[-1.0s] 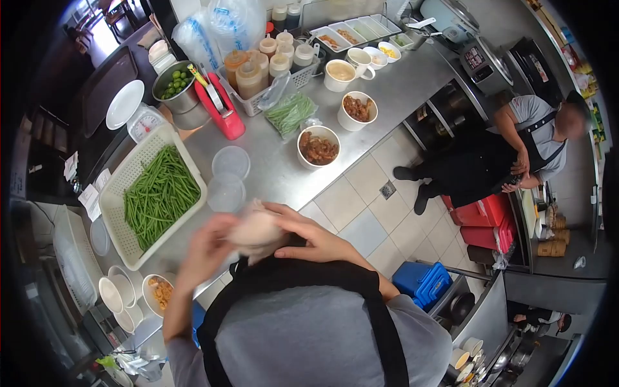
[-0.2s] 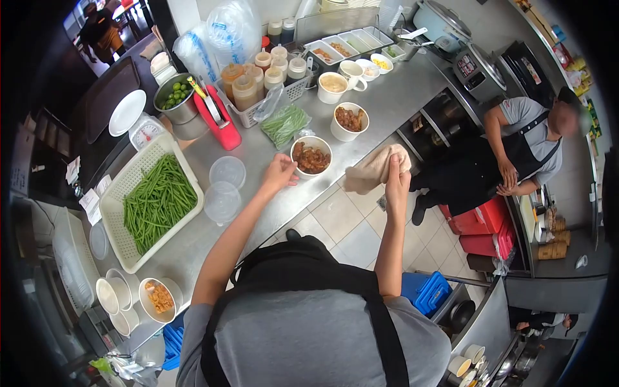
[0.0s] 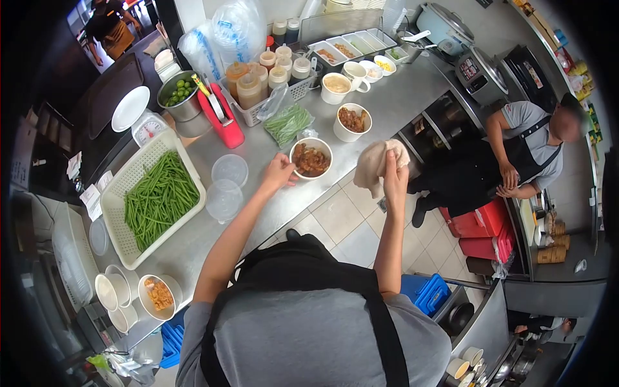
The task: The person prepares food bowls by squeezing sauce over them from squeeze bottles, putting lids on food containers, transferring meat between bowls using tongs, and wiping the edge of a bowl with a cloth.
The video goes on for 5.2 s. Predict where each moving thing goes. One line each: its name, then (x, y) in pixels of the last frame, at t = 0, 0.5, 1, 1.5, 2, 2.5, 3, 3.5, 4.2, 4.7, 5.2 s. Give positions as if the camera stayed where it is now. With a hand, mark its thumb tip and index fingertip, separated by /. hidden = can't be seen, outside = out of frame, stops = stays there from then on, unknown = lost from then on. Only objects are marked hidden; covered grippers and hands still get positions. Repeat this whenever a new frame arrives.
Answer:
beige cloth: (375, 166) (312, 170) (304, 168) (315, 178) (308, 178) (286, 193) (391, 200) (424, 179) (373, 138) (372, 139) (379, 139)
white paper bowl of meat: (310, 160) (272, 190) (282, 191) (282, 190) (284, 184) (279, 156) stops
white paper bowl of meat: (353, 121) (353, 121) (353, 121) (353, 121) (353, 121) (353, 121) (353, 121) (358, 138) (348, 149) stops
left hand: (293, 166)/(289, 164) (253, 185)/(253, 182) (268, 175)/(269, 172) (269, 174)/(266, 174) (267, 172)/(264, 176) (264, 167)/(267, 171) (351, 144)/(343, 143) (344, 132)/(340, 127) (339, 134)/(334, 134) stops
right hand: (392, 152)/(382, 154) (333, 168)/(334, 158) (305, 163)/(304, 158) (310, 176)/(303, 175) (309, 195)/(306, 191) (289, 182)/(286, 178) (403, 190)/(400, 189) (437, 169)/(435, 167) (359, 132)/(355, 130) (371, 141)/(367, 139) (374, 148)/(371, 148)

